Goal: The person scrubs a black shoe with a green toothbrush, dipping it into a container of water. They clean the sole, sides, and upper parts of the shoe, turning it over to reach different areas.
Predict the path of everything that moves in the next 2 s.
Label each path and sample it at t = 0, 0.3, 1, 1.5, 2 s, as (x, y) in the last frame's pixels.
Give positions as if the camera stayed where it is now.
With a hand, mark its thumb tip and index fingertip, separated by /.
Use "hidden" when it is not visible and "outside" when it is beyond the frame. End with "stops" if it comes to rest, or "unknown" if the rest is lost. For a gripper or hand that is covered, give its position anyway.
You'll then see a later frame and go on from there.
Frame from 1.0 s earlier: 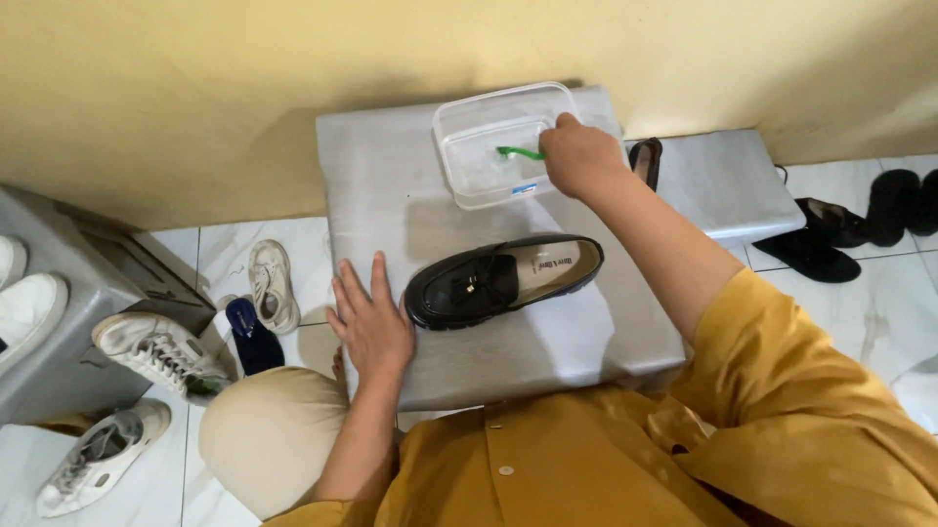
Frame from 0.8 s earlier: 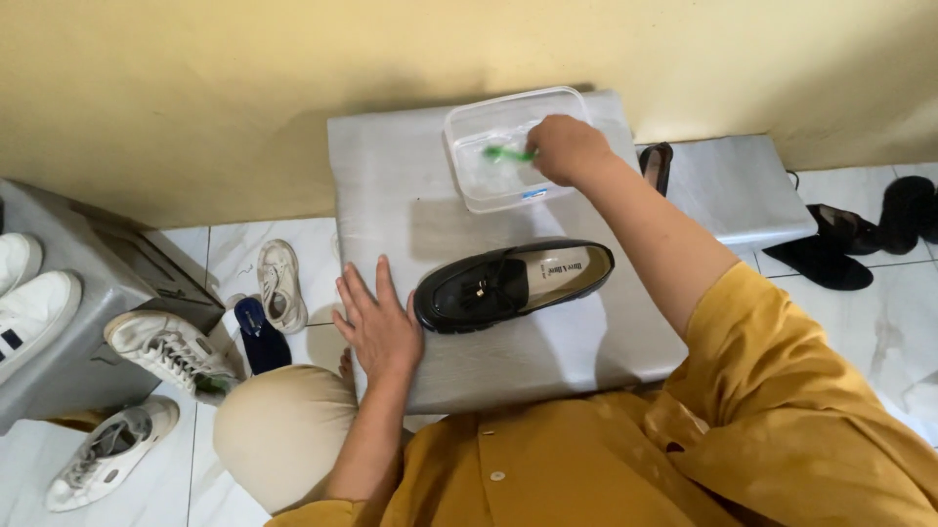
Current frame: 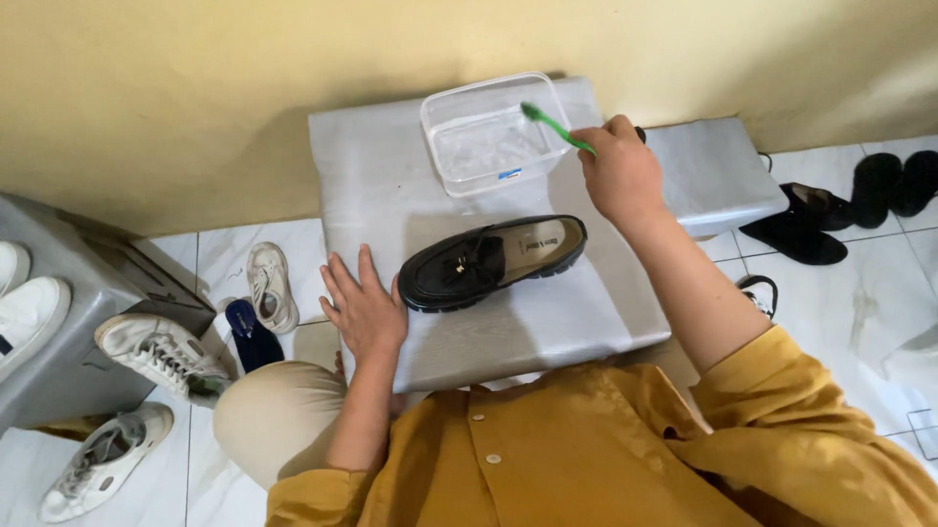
green toothbrush: (558, 130) (556, 158) (599, 254) (593, 253) (592, 271)
right hand: (585, 164)/(576, 152) (590, 177)/(578, 162) (618, 291)/(612, 264) (609, 290)/(605, 263) (600, 311)/(596, 285)

